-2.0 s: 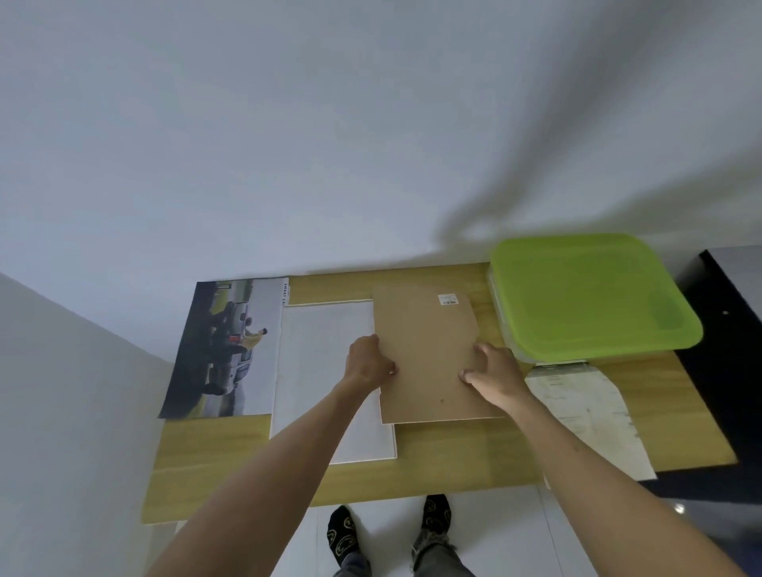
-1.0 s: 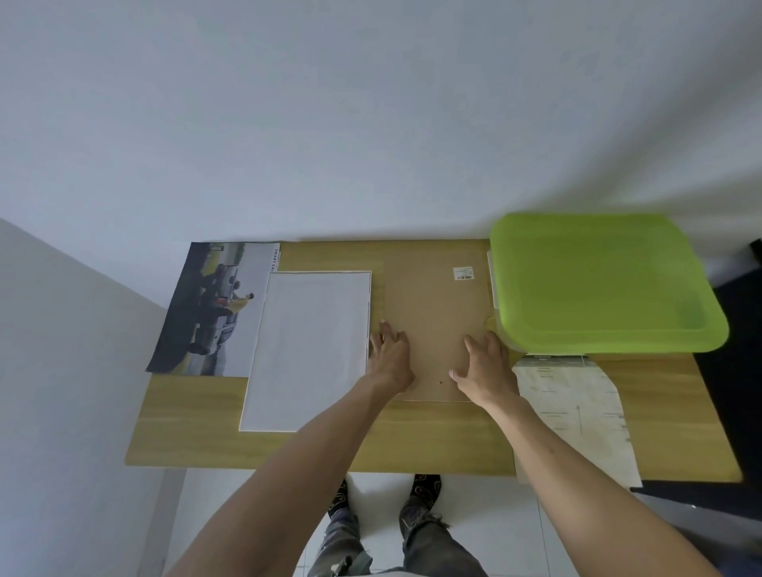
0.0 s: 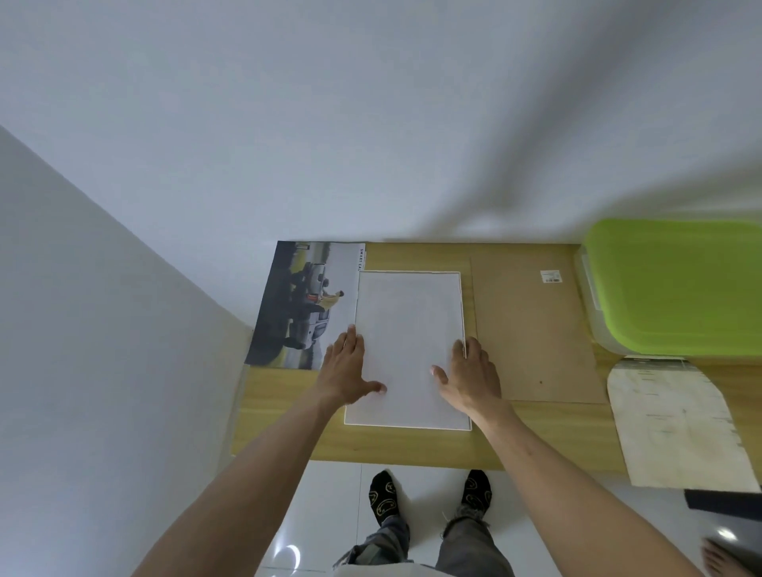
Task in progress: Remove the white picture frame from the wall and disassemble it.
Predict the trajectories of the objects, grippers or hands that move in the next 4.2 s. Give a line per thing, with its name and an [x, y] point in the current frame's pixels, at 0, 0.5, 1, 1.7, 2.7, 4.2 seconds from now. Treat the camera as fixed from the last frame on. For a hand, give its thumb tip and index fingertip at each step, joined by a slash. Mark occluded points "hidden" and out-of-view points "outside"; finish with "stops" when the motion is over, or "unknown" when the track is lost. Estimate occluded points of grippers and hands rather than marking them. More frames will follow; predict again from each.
white paper sheet: [408, 347] [407, 348] [415, 345] [414, 343] [566, 388] [632, 407]
left hand: [386, 384]/[355, 329] [383, 383]/[360, 331] [391, 363]/[371, 326] [364, 333]/[380, 307] [510, 353]/[501, 348] [676, 439]/[657, 399]
right hand: [436, 363]/[462, 340] [425, 360]/[451, 342] [439, 351]/[444, 343] [481, 346]/[521, 325] [681, 390]/[679, 395] [758, 424]/[747, 389]

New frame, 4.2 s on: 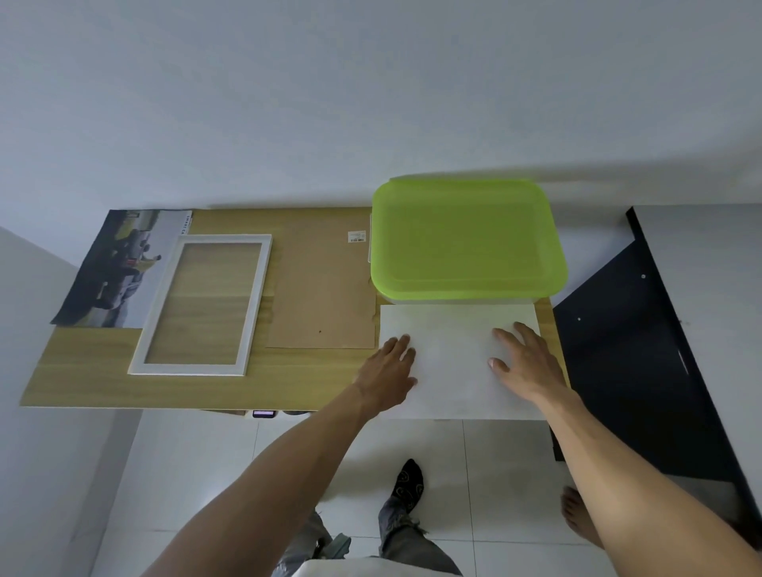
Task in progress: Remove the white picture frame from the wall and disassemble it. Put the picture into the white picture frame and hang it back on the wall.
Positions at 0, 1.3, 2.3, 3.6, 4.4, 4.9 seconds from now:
white paper sheet: [458, 360] [482, 363] stops
picture of man and truck: [125, 269] [125, 269] [125, 267] [152, 269] [189, 305] [189, 300]
left hand: [414, 374]/[411, 341] [171, 290]/[165, 278] [52, 292]/[56, 283] [103, 268]/[94, 274] [146, 307]/[157, 299] [157, 303]/[168, 291]
right hand: [495, 359]/[498, 330] [214, 297]/[226, 282] [115, 313]/[127, 299] [204, 251]/[203, 245] [243, 300]/[256, 279] [248, 300]/[260, 276]

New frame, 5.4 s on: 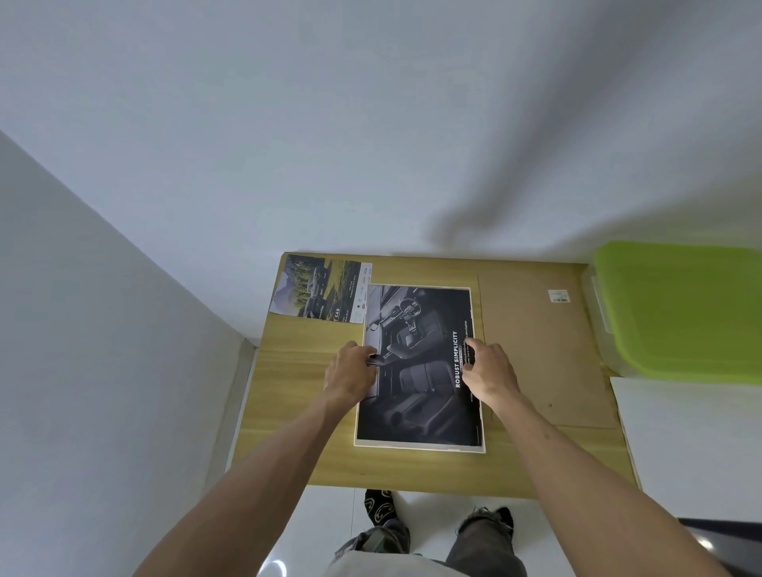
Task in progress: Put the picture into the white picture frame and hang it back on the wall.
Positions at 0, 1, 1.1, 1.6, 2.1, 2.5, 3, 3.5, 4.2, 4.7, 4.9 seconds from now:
large brown backing board: [543, 344] [550, 346] [550, 346] [530, 343] [432, 344] [422, 360] [419, 371] [419, 370] [418, 366] [419, 368] [427, 374]
picture of man and truck: [420, 365] [442, 368] [442, 368] [442, 368] [442, 368] hidden hidden hidden hidden hidden hidden
left hand: [374, 364]/[377, 351] [518, 371]/[495, 356] [518, 366]/[495, 358] [475, 361]/[474, 334] [377, 379]/[365, 338] [359, 402]/[369, 368] [365, 407]/[365, 381] [364, 395]/[374, 323] [366, 349]/[376, 314] [389, 369]/[374, 348] [388, 361]/[363, 339]
right hand: [466, 365]/[469, 335] [590, 389]/[596, 367] [589, 386]/[598, 364] [569, 373]/[576, 359] [483, 388]/[490, 361] [480, 404]/[484, 380] [474, 410]/[475, 385] [468, 409]/[463, 328] [468, 406]/[448, 323] [466, 387]/[464, 369] [468, 385]/[460, 368]

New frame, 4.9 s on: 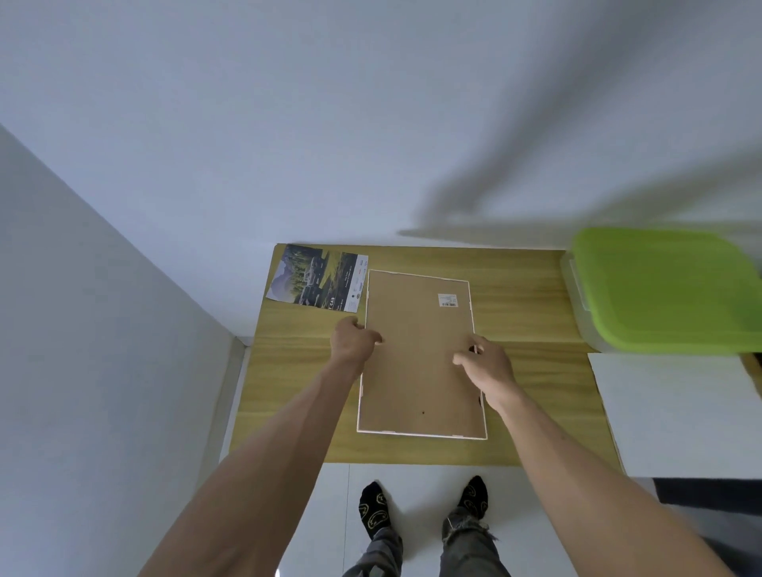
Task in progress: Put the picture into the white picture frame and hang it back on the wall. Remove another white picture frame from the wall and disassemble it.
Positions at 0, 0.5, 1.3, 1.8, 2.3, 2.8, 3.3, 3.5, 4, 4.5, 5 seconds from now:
large brown backing board: [420, 352] [472, 315] hidden hidden hidden hidden hidden hidden hidden hidden hidden
large white picture frame: [420, 353] [467, 313] [738, 267] outside outside outside outside outside outside outside outside
picture of man and truck: hidden hidden [745, 271] outside outside outside outside outside outside outside outside
left hand: [383, 342]/[357, 323] [441, 287]/[428, 258] outside outside outside outside outside outside outside unknown
right hand: [459, 361]/[451, 346] [524, 329]/[524, 294] outside outside outside outside outside outside outside outside outside

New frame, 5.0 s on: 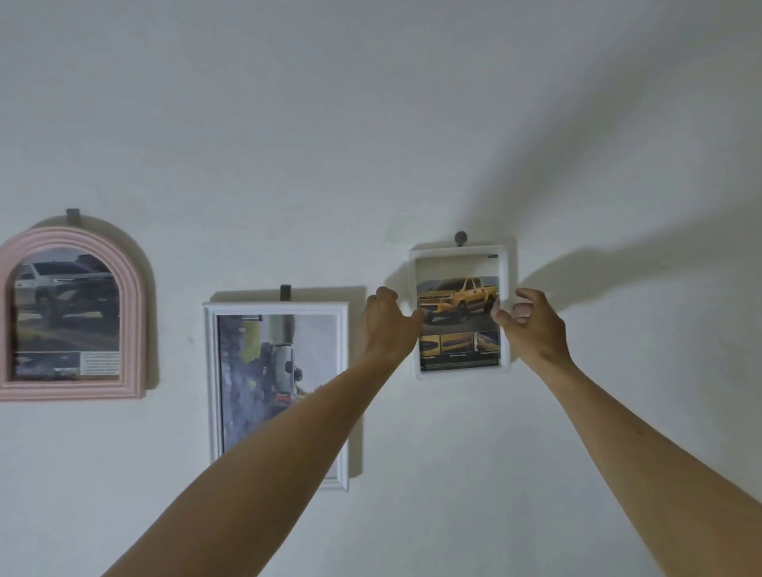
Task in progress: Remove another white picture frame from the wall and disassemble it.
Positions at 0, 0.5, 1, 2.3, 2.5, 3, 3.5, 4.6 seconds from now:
small white picture frame: [460, 312] [459, 310] [440, 343] outside outside outside outside outside
yellow truck picture: [458, 312] [461, 310] [440, 343] outside outside hidden hidden hidden
left hand: [422, 307]/[394, 292] [419, 311]/[411, 303] [393, 328]/[388, 322] outside outside outside outside outside
right hand: [493, 310]/[515, 294] [503, 312]/[509, 302] [483, 348]/[491, 337] outside outside outside outside outside

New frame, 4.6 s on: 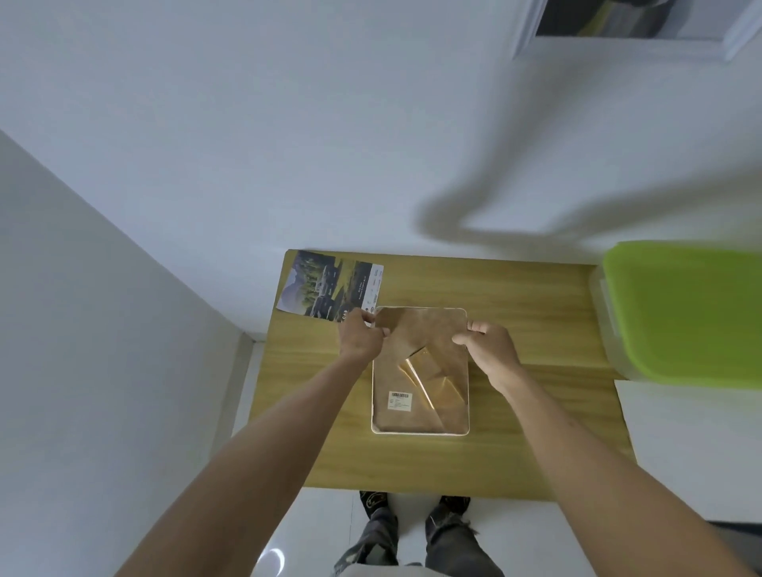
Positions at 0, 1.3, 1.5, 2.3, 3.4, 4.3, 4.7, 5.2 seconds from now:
small white picture frame: [420, 370] [435, 387] stops
yellow truck picture: hidden [437, 397] [437, 397] [437, 397] [437, 397] [432, 377] [418, 369] [471, 361]
small brown backing board with stand: [420, 370] [451, 365] [490, 352] [585, 341] [565, 344] stops
left hand: [388, 331]/[376, 322] [408, 338]/[408, 318] [447, 326]/[434, 304] [528, 366]/[522, 339] [428, 401]/[404, 329] [398, 384]/[401, 329] [384, 368]/[397, 320] [412, 357]/[406, 327]
right hand: [457, 339]/[467, 325] [478, 353]/[486, 325] [510, 352]/[520, 322] [563, 363]/[580, 335] [460, 376]/[474, 341] [452, 359]/[462, 329] [439, 338]/[438, 306] [511, 349]/[516, 317]

